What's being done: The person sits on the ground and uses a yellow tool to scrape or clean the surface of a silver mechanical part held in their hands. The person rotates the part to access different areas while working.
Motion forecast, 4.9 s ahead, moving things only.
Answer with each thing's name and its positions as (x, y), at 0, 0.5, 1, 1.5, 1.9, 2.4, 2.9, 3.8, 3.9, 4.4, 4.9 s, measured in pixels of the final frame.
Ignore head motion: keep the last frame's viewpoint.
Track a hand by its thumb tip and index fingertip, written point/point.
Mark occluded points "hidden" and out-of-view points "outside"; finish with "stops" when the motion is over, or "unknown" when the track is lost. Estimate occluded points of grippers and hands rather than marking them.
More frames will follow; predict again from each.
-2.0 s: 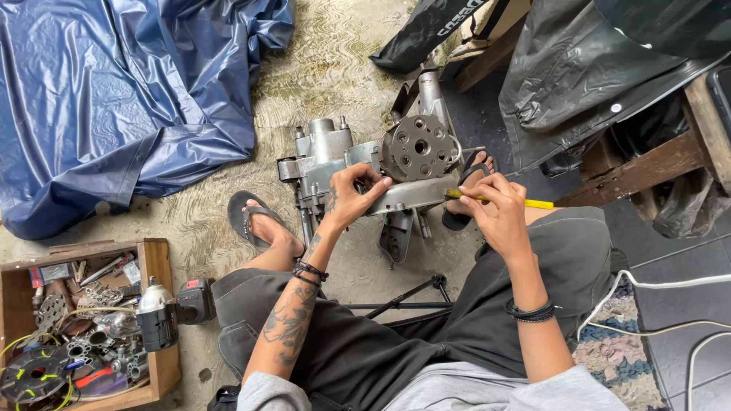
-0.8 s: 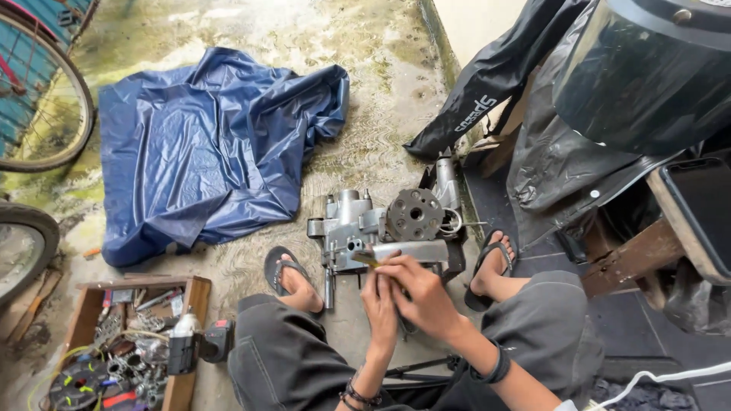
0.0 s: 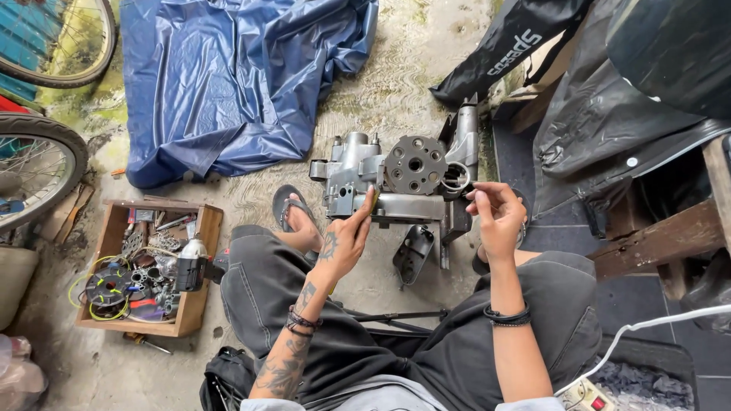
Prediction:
yellow-handled wire brush: (354, 237) (355, 233) (347, 228) (341, 225) (340, 225) (338, 224) (339, 225) (337, 227) (339, 222) (336, 223) (335, 228)
left hand: (366, 217)/(377, 185) (359, 221)/(371, 196) (352, 216)/(360, 188) (346, 216)/(353, 186) (347, 218)/(352, 185) (348, 216)/(351, 183) (346, 218)/(348, 183) (344, 219)/(347, 185) (346, 213)/(348, 180) (345, 214)/(347, 180) (345, 221)/(347, 187)
right hand: (479, 190)/(475, 186) (435, 203)/(441, 215) (435, 204)/(442, 219) stops

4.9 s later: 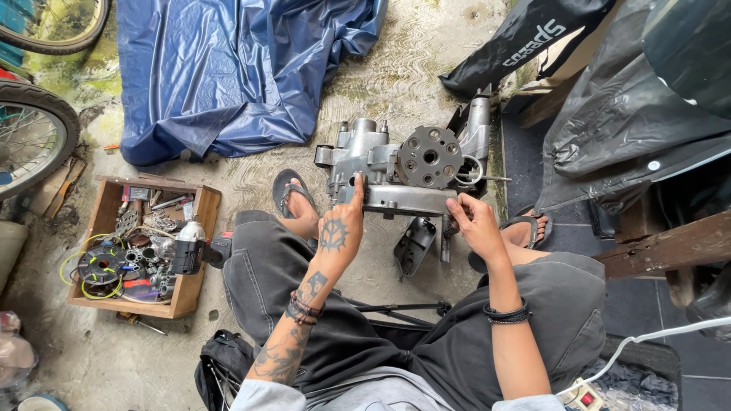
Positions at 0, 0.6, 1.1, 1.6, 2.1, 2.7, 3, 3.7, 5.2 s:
yellow-handled wire brush: (345, 218) (345, 218) (345, 225) (365, 228) (346, 225) (361, 218) (340, 201) (367, 199) (358, 204)
left hand: (355, 212)/(359, 177) (356, 210)/(359, 177) (355, 216)/(360, 182) (375, 220)/(381, 185) (359, 216)/(364, 182) (377, 214)/(392, 181) (367, 198)/(386, 190) (398, 203)/(418, 198) (384, 198)/(400, 190)
right hand: (449, 200)/(456, 219) (450, 200)/(457, 220) (450, 200)/(456, 219) (450, 200)/(457, 220) (449, 200)/(457, 219) (451, 200)/(456, 219) (450, 200)/(456, 219) (449, 197)/(455, 219) (456, 195)/(443, 210)

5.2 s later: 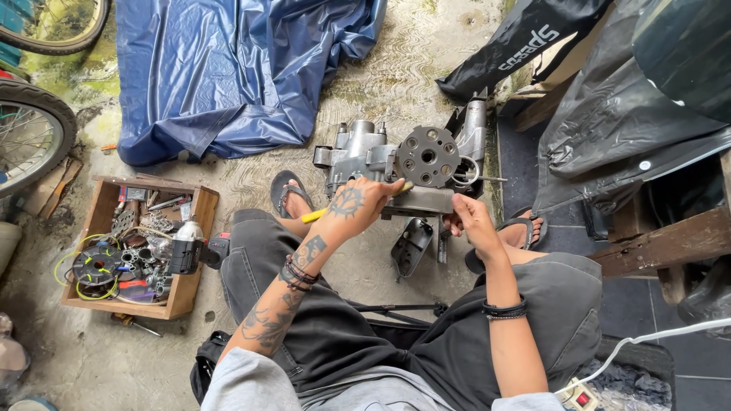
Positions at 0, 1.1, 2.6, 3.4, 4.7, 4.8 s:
yellow-handled wire brush: (356, 202) (326, 224) (323, 215) (331, 201) (321, 234) (317, 224)
left hand: (382, 196)/(398, 188) (353, 208)/(370, 201) (347, 196)/(356, 182) (356, 186)/(358, 179) (341, 208)/(348, 199) (334, 198)/(341, 187)

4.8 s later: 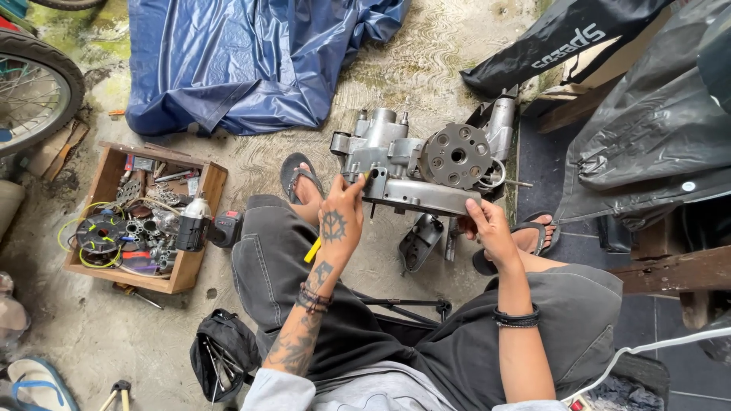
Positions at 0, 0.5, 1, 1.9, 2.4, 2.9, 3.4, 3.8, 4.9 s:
yellow-handled wire brush: (337, 217) (344, 219) (358, 209) (340, 220) (339, 207) (343, 209) (333, 217) stops
left hand: (357, 192)/(365, 181) (366, 194)/(376, 185) (382, 182)/(392, 172) (368, 203)/(373, 192) (369, 183)/(373, 175) (370, 185)/(373, 177) (358, 190)/(361, 185) stops

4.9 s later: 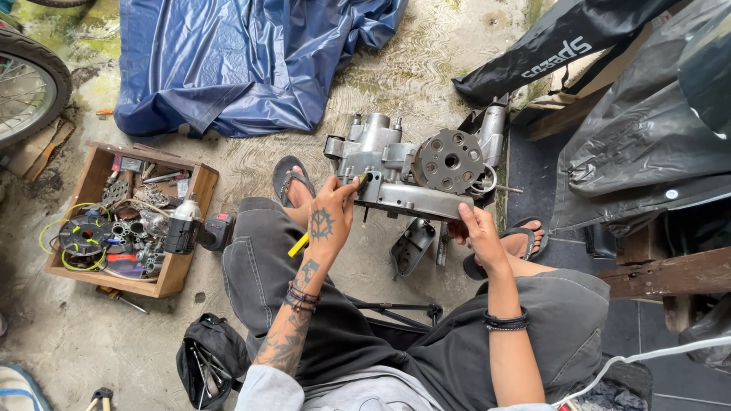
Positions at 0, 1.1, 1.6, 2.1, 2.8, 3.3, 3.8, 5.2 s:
yellow-handled wire brush: (328, 216) (335, 222) (336, 215) (342, 208) (341, 208) (334, 201) (341, 200) (324, 224)
left hand: (353, 191)/(359, 186) (362, 197)/(369, 191) (362, 189)/(369, 183) (369, 184)/(376, 176) (365, 184)/(372, 178) (361, 175)/(366, 170) (367, 173)/(373, 168) (349, 197)/(354, 192)

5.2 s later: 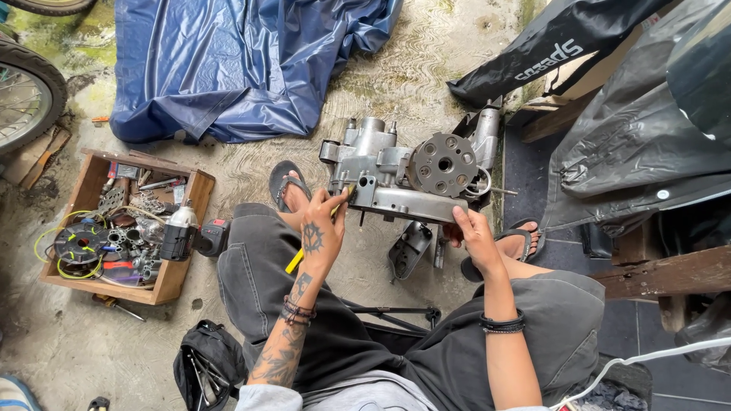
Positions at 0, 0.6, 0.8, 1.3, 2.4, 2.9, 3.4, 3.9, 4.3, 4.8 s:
yellow-handled wire brush: (319, 229) (329, 217) (329, 234) (330, 222) (348, 245) (427, 218) (437, 225) (501, 235) (462, 218) (486, 218)
left hand: (344, 202)/(348, 196) (353, 190)/(357, 184) (354, 207)/(360, 201) (358, 195)/(364, 189) (374, 223)/(377, 210) (428, 224)/(410, 188) (437, 234)/(420, 202) (401, 198)/(394, 178) (397, 194)/(390, 191) (392, 188)/(386, 190)
right hand: (456, 206)/(448, 227) (456, 207)/(448, 227) (456, 207)/(448, 228) (455, 206)/(447, 228) (454, 206)/(449, 226) (476, 203)/(475, 209) (437, 237)/(445, 214) (472, 218)/(476, 227) (407, 211)/(433, 215) (430, 210)/(456, 213)

